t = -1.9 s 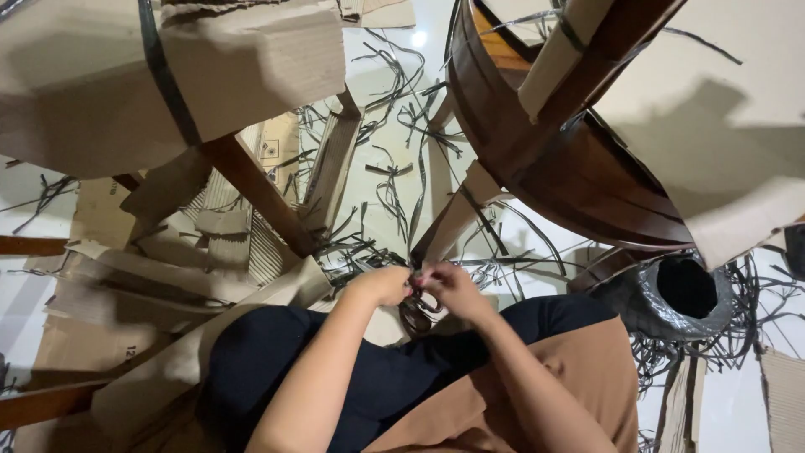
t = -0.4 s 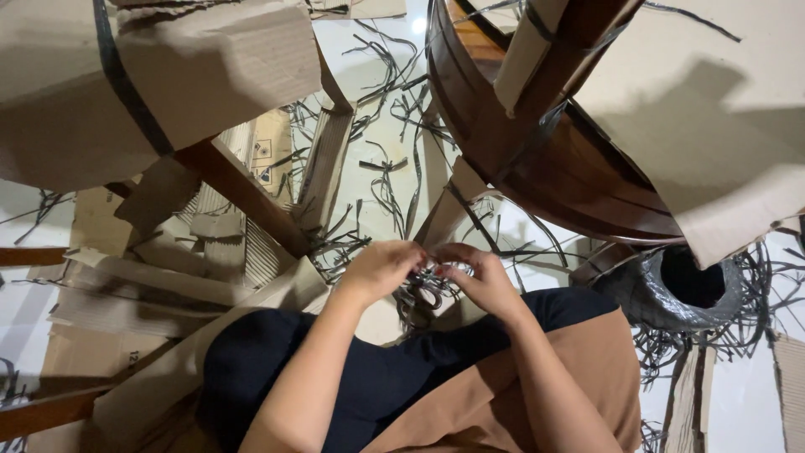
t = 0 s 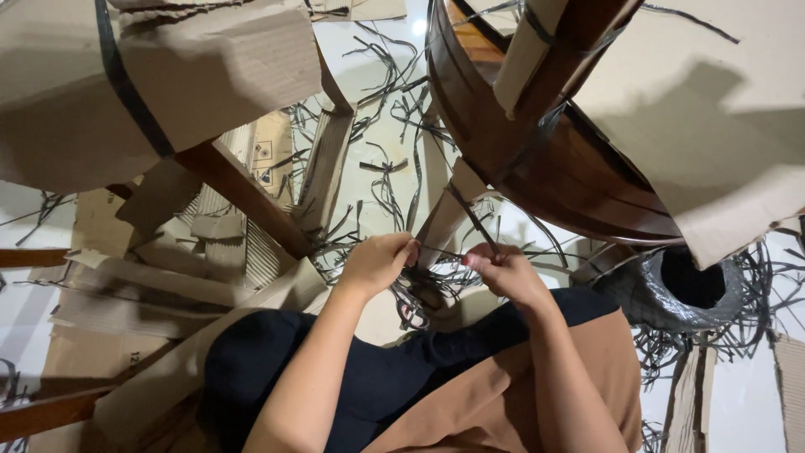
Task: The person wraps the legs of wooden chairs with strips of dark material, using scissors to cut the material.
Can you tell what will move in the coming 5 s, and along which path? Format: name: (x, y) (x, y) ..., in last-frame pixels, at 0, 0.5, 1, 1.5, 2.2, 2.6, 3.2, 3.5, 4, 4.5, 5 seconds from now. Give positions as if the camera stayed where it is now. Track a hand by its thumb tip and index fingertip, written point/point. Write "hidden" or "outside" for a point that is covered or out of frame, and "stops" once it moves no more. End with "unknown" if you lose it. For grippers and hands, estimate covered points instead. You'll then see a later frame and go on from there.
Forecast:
black plastic strip: (443, 253) (471, 256) (478, 207) (455, 214) (433, 217) (432, 230) (419, 245) (421, 249) (432, 265) (424, 275) (421, 283)
left hand: (412, 241)/(413, 263) (422, 253)/(417, 237) (416, 247)/(419, 243) (414, 247)/(410, 187) (425, 236)/(424, 233) (422, 240)/(424, 237) (404, 253)/(410, 258) (417, 269)/(426, 274) (432, 272)/(436, 272) stops
right hand: (466, 259)/(471, 265) (530, 248)/(525, 240) (527, 227)/(517, 224) (471, 224)/(475, 233) (461, 232)/(460, 243) (446, 260)/(454, 250) (424, 248)/(445, 264) (424, 249)/(443, 262) (427, 278)/(435, 268) (415, 292)/(418, 293) (409, 297)/(420, 306)

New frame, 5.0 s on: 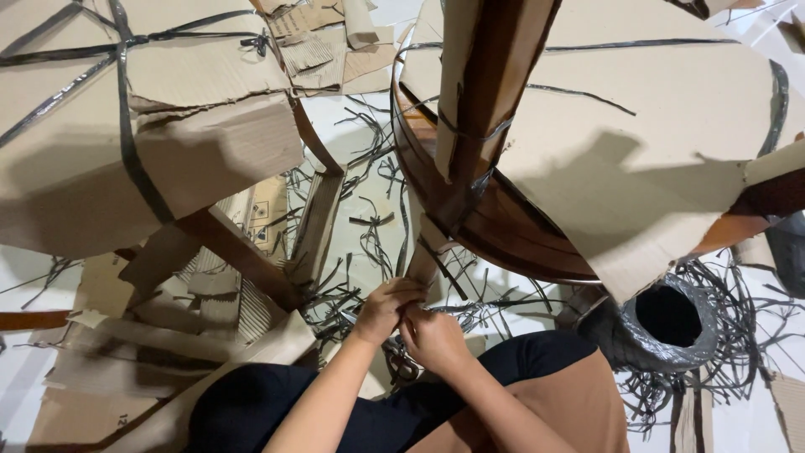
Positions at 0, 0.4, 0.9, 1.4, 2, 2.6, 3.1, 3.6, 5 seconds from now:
black plastic strip: (410, 306) (418, 288) (420, 291) (425, 289) (415, 290) (412, 277) (415, 277) (417, 278) (419, 286)
left hand: (417, 294)/(424, 296) (419, 297)/(419, 304) (427, 306)/(422, 308) (410, 300)/(415, 315) (417, 289)/(417, 287) (413, 284)/(413, 275) (422, 288)/(413, 272) (415, 283)/(409, 275) (415, 284)/(416, 279)
right hand: (400, 320)/(410, 328) (426, 292)/(416, 286) (425, 294)/(419, 289) (432, 294)/(428, 295) (425, 305)/(417, 309) (423, 291)/(411, 287) (425, 290)/(415, 287) (424, 293)/(418, 289) (424, 294)/(423, 289)

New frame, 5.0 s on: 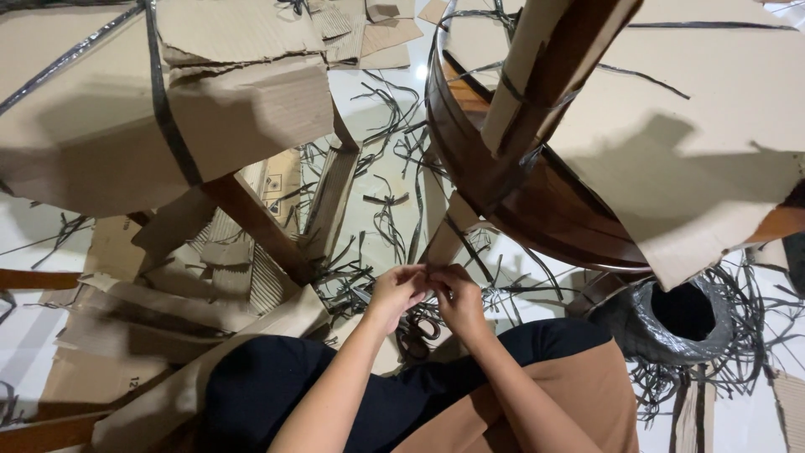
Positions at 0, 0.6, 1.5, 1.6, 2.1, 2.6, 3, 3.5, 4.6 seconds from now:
black plastic strip: (428, 274) (426, 275) (425, 270) (432, 268) (438, 267) (443, 268) (443, 269) (436, 275) (434, 270)
left hand: (425, 271)/(425, 267) (414, 268)/(409, 257) (407, 256)/(408, 255) (402, 251)/(404, 250) (427, 262)/(427, 264) (439, 266)/(442, 270) (436, 271)/(435, 267) (444, 278)/(440, 279) (431, 283)/(417, 259)
right hand: (433, 282)/(432, 277) (433, 283)/(434, 275) (452, 304)/(441, 296) (467, 288)/(447, 289) (453, 277)/(443, 280) (452, 275)/(448, 277) (447, 273)/(444, 274) (439, 288)/(434, 284) (446, 276)/(437, 275)

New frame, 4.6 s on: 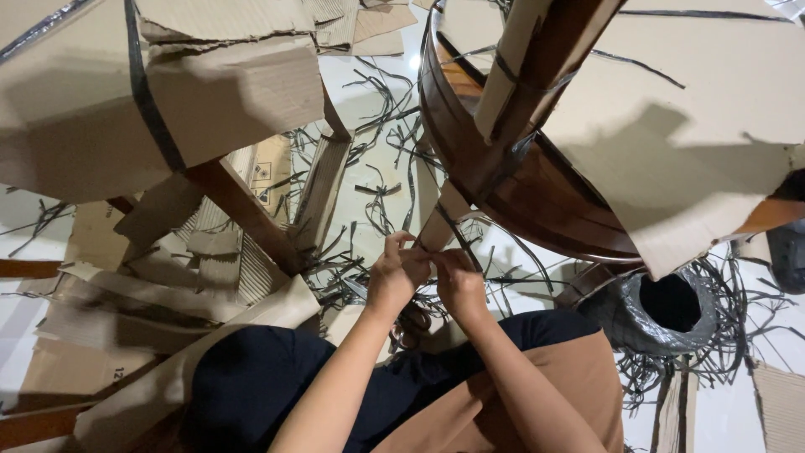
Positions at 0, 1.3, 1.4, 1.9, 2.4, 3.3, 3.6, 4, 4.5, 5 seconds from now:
black plastic strip: hidden hidden hidden (395, 289) (410, 288) (436, 288) (441, 288) (451, 282) (449, 290) (448, 314)
left hand: (424, 265)/(411, 241) (396, 255)/(391, 246) (384, 271)/(388, 262) (387, 308)/(382, 299) (397, 289)/(400, 286) (402, 289)/(400, 293) (405, 295)/(404, 275) (421, 305)/(422, 293) (429, 287)/(433, 304) (430, 334)/(427, 346)
right hand: (439, 259)/(430, 258) (445, 282)/(448, 268) (437, 302)/(435, 291) (406, 299)/(409, 299) (427, 286)/(423, 289) (470, 305)/(465, 306) (487, 297)/(479, 299) (483, 281)/(480, 293) (453, 298)/(450, 286) (452, 309)/(446, 308)

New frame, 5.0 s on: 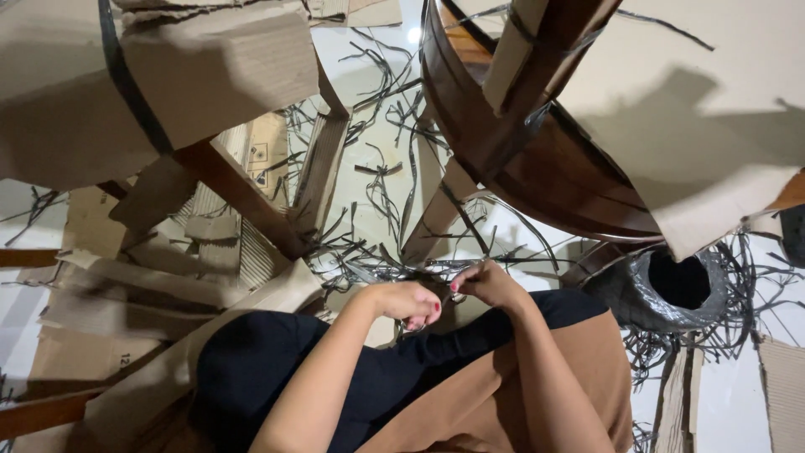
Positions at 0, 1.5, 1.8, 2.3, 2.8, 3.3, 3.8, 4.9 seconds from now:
black plastic strip: (452, 294) (432, 247) (421, 246) (418, 249) (414, 232) (417, 256) stops
left hand: (433, 314)/(431, 327) (394, 245)/(379, 231) (399, 244)/(388, 221) (402, 248)/(393, 230) (402, 236)/(386, 221) (393, 261)/(395, 257) (421, 259)/(415, 265) (408, 259)/(413, 266)
right hand: (455, 289)/(449, 288) (470, 244)/(459, 245) (453, 252)/(445, 250) (439, 244)/(447, 250) (451, 235)/(451, 238) (443, 247)/(443, 250) (441, 275)/(442, 278) (427, 271)/(424, 263)

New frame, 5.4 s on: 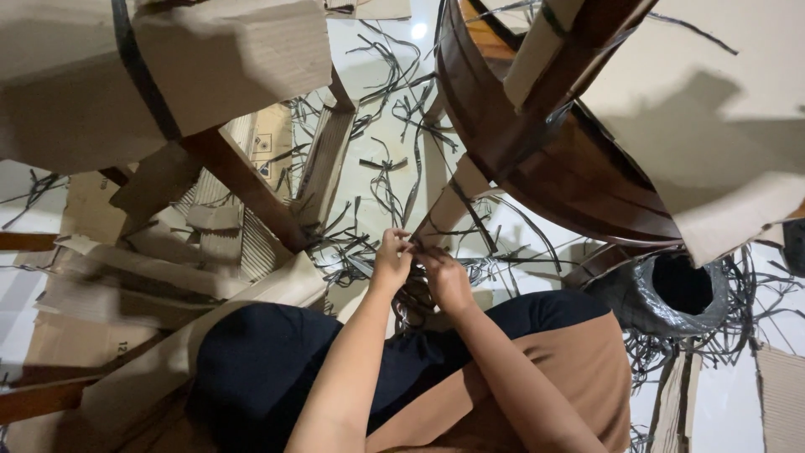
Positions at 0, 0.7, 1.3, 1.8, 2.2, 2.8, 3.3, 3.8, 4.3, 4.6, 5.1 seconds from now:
left hand: (406, 249)/(406, 237) (414, 248)/(415, 249) (418, 254)/(420, 255) (411, 248)/(411, 250) (390, 252)/(394, 244) (417, 260)/(416, 261) (423, 259)/(418, 256) (425, 261)/(421, 258) (422, 256)/(409, 252) (421, 256)/(415, 253) (418, 256)/(408, 253)
right hand: (423, 259)/(415, 257) (423, 255)/(421, 252) (424, 258)/(421, 260) (422, 260)/(420, 255) (443, 255)/(436, 253) (439, 254)/(438, 250) (417, 272)/(423, 272) (424, 262)/(431, 249) (426, 260)/(428, 258) (420, 260)/(421, 254) (424, 253)/(434, 246)

